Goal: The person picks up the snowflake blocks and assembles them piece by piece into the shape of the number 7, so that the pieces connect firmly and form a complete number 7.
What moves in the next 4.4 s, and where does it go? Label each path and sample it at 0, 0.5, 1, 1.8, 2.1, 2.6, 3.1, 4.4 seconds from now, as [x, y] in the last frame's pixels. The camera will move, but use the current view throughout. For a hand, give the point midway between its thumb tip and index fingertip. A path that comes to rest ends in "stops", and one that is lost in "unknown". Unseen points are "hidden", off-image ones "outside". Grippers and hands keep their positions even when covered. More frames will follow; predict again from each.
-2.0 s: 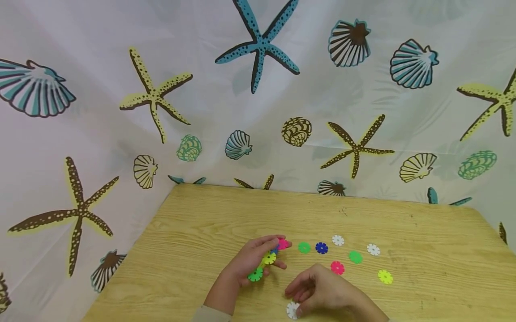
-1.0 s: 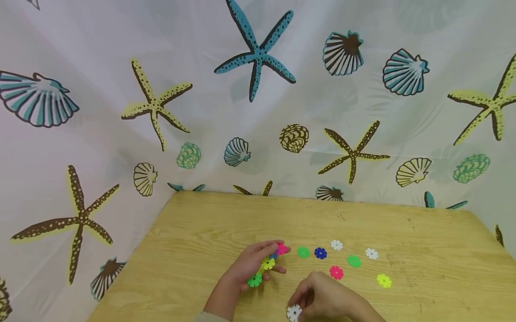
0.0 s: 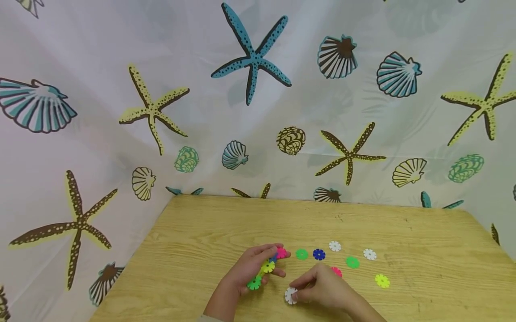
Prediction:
multicolored snowflake block chain: [268, 267] [270, 269] [272, 270] [278, 273] [281, 273] [278, 271] [275, 269] [274, 269]
white snowflake block: [291, 296] [294, 284] [296, 273] [300, 264] [300, 260] [298, 259] [295, 259] [294, 258]
left hand: [266, 237] [267, 240] [269, 242] [276, 243] [278, 242] [275, 241] [272, 239] [271, 239]
right hand: [273, 279] [277, 269] [280, 260] [282, 253] [282, 252] [281, 250] [284, 253] [288, 276]

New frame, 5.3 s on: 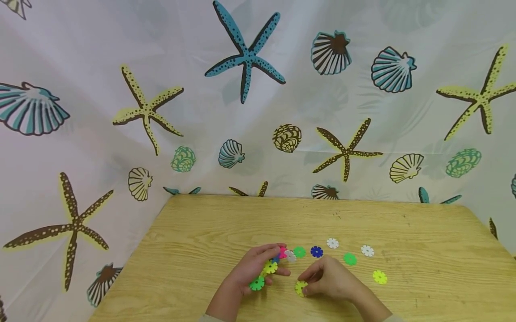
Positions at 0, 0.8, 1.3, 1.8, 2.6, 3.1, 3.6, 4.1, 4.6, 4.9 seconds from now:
multicolored snowflake block chain: [271, 267] [271, 267] [271, 267] [271, 267] [276, 269] [277, 269] [276, 270] [276, 279] [271, 277] [269, 276]
white snowflake block: [290, 256] [290, 257] [290, 257] [290, 256] [294, 255] [295, 256] [293, 256] [288, 257] [283, 258] [279, 257]
yellow snowflake block: [302, 288] [298, 280] [297, 273] [299, 268] [303, 261] [303, 263] [302, 260] [298, 264] [293, 261] [290, 259]
left hand: [267, 237] [267, 237] [267, 237] [267, 237] [272, 237] [273, 237] [273, 241] [280, 247] [276, 247] [274, 246]
right hand: [283, 274] [282, 263] [282, 257] [284, 253] [288, 246] [288, 247] [287, 245] [284, 248] [291, 241] [294, 242]

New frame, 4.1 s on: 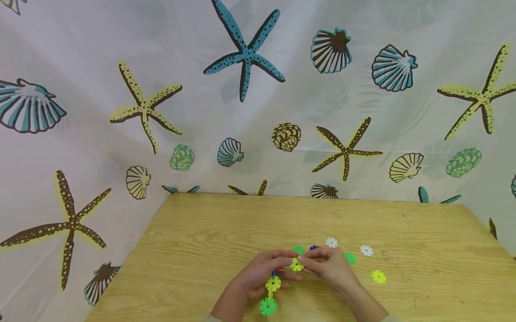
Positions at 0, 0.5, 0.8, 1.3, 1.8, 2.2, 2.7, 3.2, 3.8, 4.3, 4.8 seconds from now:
multicolored snowflake block chain: [275, 278] [270, 277] stops
white snowflake block: [286, 257] [281, 258] stops
yellow snowflake block: [297, 264] [292, 261] [289, 259] [287, 258] [288, 260] stops
pink snowflake block: hidden [331, 271] [331, 271] [331, 271] [331, 271] [329, 270] [328, 268] [324, 266] [317, 262] [308, 262] [301, 262]
right hand: [283, 247] [289, 241] [293, 242] [302, 248] [307, 256] [308, 257] [305, 258] [303, 253] [296, 250] [290, 249] [284, 250]

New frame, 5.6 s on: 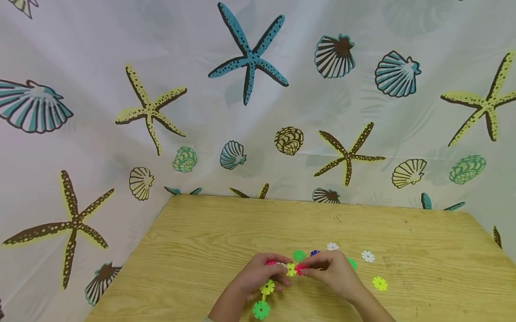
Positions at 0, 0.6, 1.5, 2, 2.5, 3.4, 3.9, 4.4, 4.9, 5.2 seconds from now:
right hand: [282, 258] [281, 255] [282, 253] [281, 245] [281, 247] [281, 244] [283, 247] [288, 248] stops

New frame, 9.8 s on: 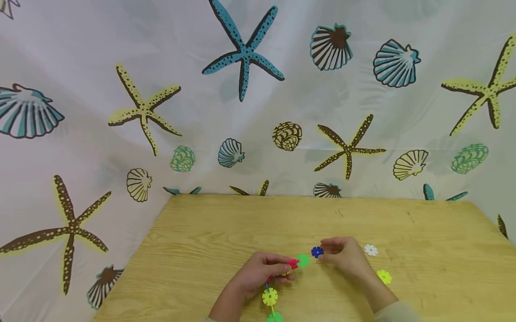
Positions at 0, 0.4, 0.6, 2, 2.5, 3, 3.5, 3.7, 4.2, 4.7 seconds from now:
dark blue snowflake block: [317, 252] [318, 252] [318, 252] [318, 247] [314, 245] [310, 248] [309, 249] [308, 250] [305, 250] [309, 248]
right hand: [300, 240] [300, 241] [301, 241] [300, 235] [299, 234] [295, 237] [294, 238] stops

